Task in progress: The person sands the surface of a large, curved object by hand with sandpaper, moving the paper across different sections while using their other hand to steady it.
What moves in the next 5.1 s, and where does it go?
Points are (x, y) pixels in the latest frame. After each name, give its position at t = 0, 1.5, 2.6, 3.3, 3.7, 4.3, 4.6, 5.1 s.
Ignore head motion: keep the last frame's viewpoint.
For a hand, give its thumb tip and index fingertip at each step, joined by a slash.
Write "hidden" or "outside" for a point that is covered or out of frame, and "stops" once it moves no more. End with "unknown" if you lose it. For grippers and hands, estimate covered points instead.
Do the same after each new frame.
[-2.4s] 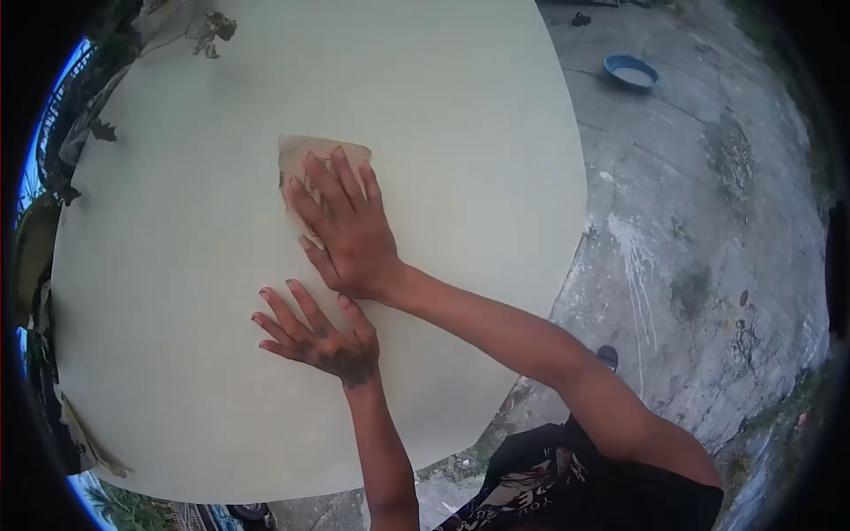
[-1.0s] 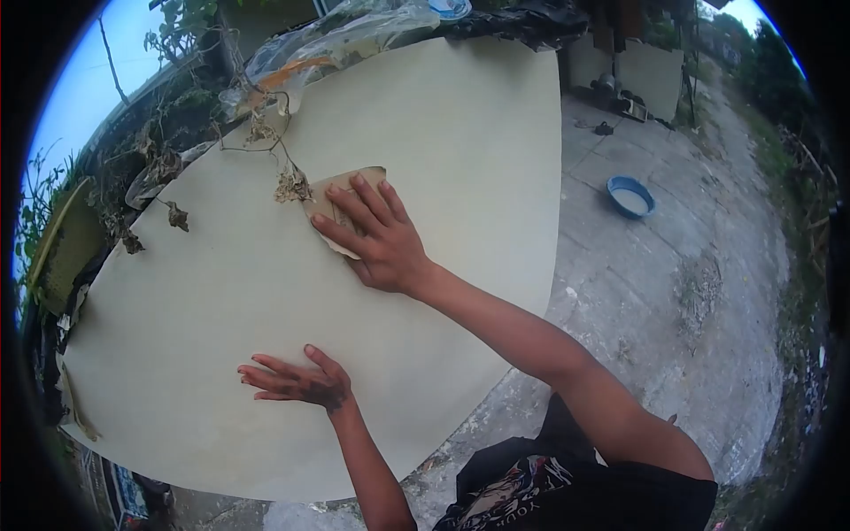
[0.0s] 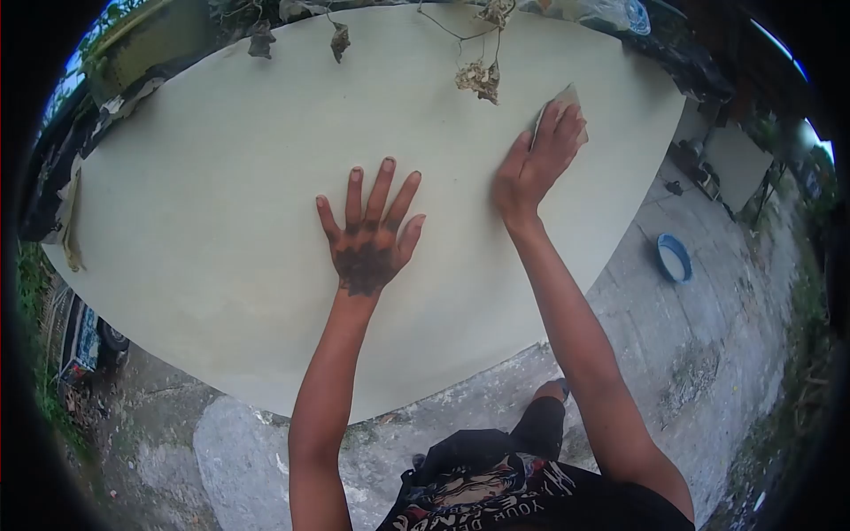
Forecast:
folded tan and grey sandpaper sheet: (560, 119) (601, 212) (555, 188) (490, 233) (426, 154) (192, 296) (333, 208) (661, 151)
left hand: (416, 213)/(412, 171) (519, 242)/(551, 215) unknown
right hand: (521, 134)/(556, 99) (589, 215)/(606, 209) (536, 202)/(567, 177) (481, 251)/(474, 228) (404, 194)/(394, 147) (224, 310)/(182, 313) (351, 241)/(302, 223) (652, 153)/(670, 144)

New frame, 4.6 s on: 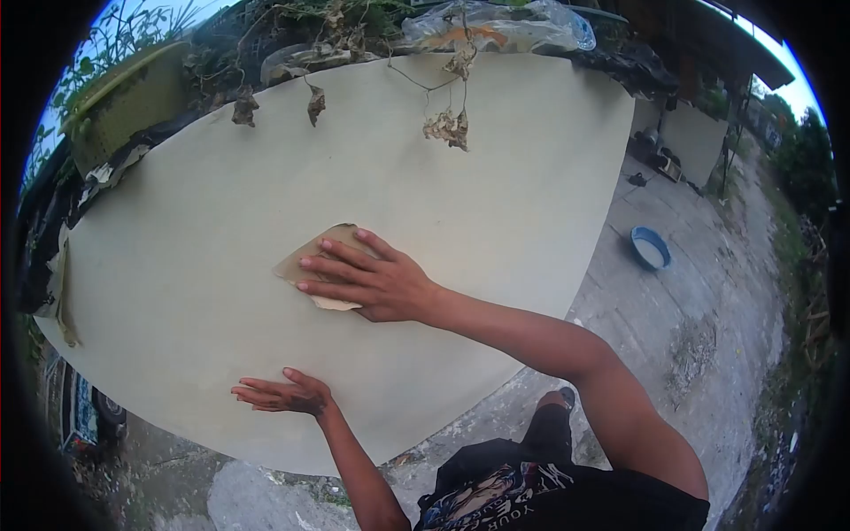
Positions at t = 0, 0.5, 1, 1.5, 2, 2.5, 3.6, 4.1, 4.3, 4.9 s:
folded tan and grey sandpaper sheet: (325, 265) (619, 153) (562, 206) (284, 280) (579, 133) (582, 264) (464, 180) (603, 226) (576, 270) (384, 243)
left hand: (282, 366)/(240, 378) (505, 211)/(482, 177) (439, 262)/(440, 222) (314, 333)/(263, 321) (429, 265)/(387, 243) (460, 255)/(423, 233) (344, 333)/(298, 327) (475, 263)/(449, 239) (474, 266)/(450, 240) (337, 348)/(294, 341)
right hand: (347, 294)/(299, 283) (612, 157)/(627, 145) (548, 216)/(569, 202) (309, 318)/(257, 301) (556, 154)/(565, 122) (579, 260)/(587, 264) (452, 213)/(442, 176) (600, 222)/(606, 223) (575, 262)/(578, 268) (378, 277)/(356, 242)

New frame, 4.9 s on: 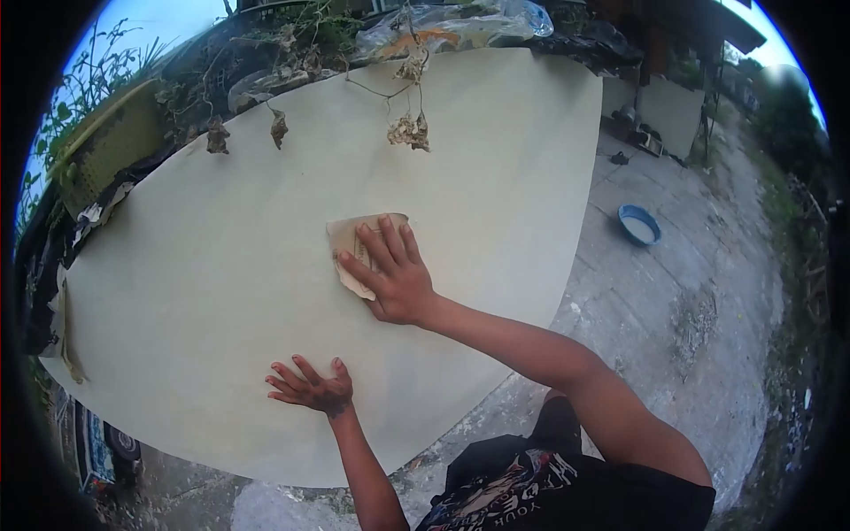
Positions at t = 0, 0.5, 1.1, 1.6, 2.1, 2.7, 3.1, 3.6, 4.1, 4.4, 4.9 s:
folded tan and grey sandpaper sheet: (365, 250) (532, 134) (534, 281) (531, 219) (484, 166) (556, 239) (402, 255) (406, 231) (509, 202) (452, 274) (353, 362)
left hand: (333, 357)/(291, 355) (448, 252)/(428, 221) (470, 262)/(465, 231) (365, 333)/(339, 316) (367, 335)/(340, 318) (382, 301)/(338, 286) (378, 312)/(348, 292) (341, 354)/(309, 340) (340, 356)/(309, 342) (339, 363)/(313, 346) (278, 389)/(251, 374)
right hand: (364, 283)/(337, 252) (512, 155)/(525, 122) (529, 275)/(540, 280) (522, 213)/(543, 208) (450, 183)/(470, 146) (551, 235)/(558, 234) (388, 281)/(382, 247) (381, 264)/(374, 229) (492, 212)/(507, 186) (436, 281)/(459, 254) (345, 362)/(355, 340)

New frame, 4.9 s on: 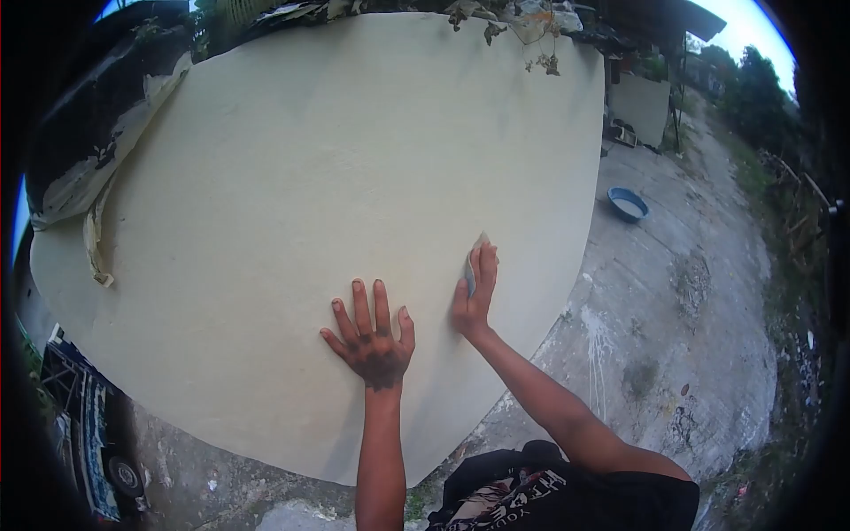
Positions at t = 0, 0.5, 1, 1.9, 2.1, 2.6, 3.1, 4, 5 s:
folded tan and grey sandpaper sheet: (475, 265) (427, 298) (388, 291) (315, 344) (193, 386) (180, 398) (477, 293) (222, 290) (481, 331)
left hand: (395, 308)/(374, 281) (373, 346)/(352, 323) (326, 388)/(288, 373) (265, 439)/(231, 440) (251, 447)/(219, 445) (230, 461)/(209, 440) (243, 430)/(205, 442) (283, 457)/(244, 453) (269, 400)/(220, 394)
right hand: (464, 271)/(480, 240) (416, 321)/(408, 296) (372, 319)/(370, 281) (299, 356)/(318, 323) (197, 410)/(166, 385) (196, 421)/(156, 408) (466, 295)/(487, 274) (226, 311)/(202, 271) (472, 332)/(491, 322)

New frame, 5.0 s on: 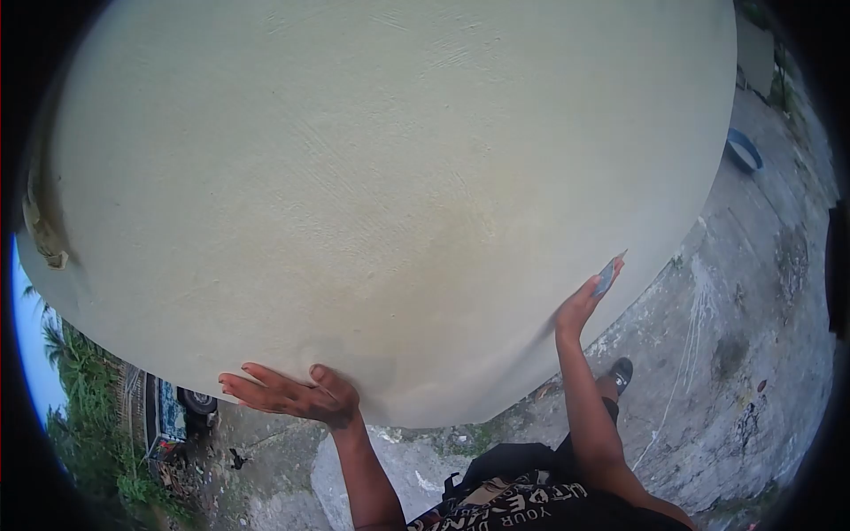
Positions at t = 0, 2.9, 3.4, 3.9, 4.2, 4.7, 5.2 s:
folded tan and grey sandpaper sheet: (608, 275) hidden (316, 374) (418, 330) (484, 298) (575, 249) (267, 305)
left hand: (312, 367)/(242, 363) (418, 379)/(367, 374) (339, 412)/(304, 399) (296, 435)/(266, 418) (293, 432)/(262, 415) (355, 364)/(313, 351) (345, 382)/(319, 365)
right hand: (598, 274)/(620, 263) (511, 298)/(523, 278) (324, 374)/(289, 368) (287, 383)/(237, 378) (381, 330)/(352, 309) (549, 263)/(561, 234) (294, 325)/(232, 321)

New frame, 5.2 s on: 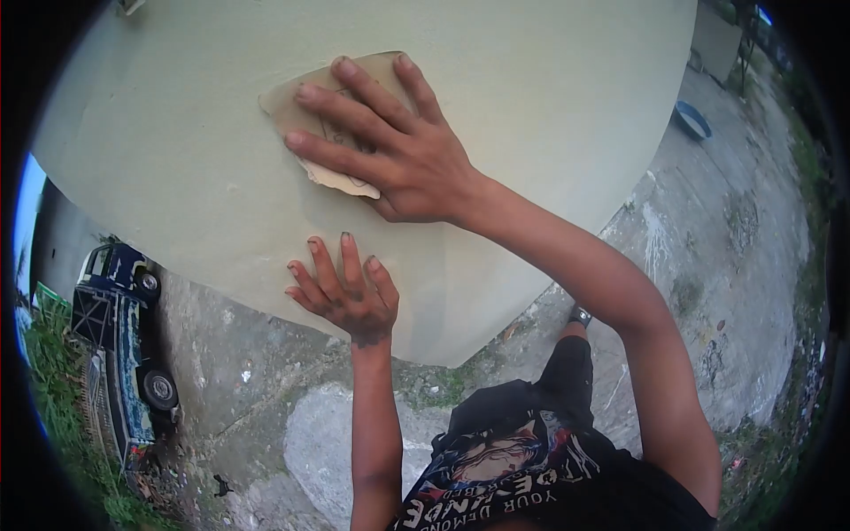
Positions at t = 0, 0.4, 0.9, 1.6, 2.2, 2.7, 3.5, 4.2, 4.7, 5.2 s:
folded tan and grey sandpaper sheet: (339, 122) (108, 122) (382, 76) (402, 243) (234, 103) (551, 219) (234, 113) (561, 226) (313, 106) (578, 170)
left hand: (372, 258)/(348, 234) (362, 302)/(346, 276) (314, 315)/(280, 294) (353, 261)/(320, 235) (338, 295)/(313, 276) (331, 280)/(297, 252) (327, 246)/(287, 215) (507, 161)/(519, 112) (336, 258)/(304, 229) unknown
right hand: (349, 160)/(302, 127) (146, 172)/(79, 154) (368, 145)/(318, 105) (409, 257)/(379, 235) (256, 143)/(188, 108) (543, 207)/(560, 201) (269, 164)/(189, 158) (558, 215)/(569, 216) (311, 157)/(268, 93) (575, 160)/(592, 154)

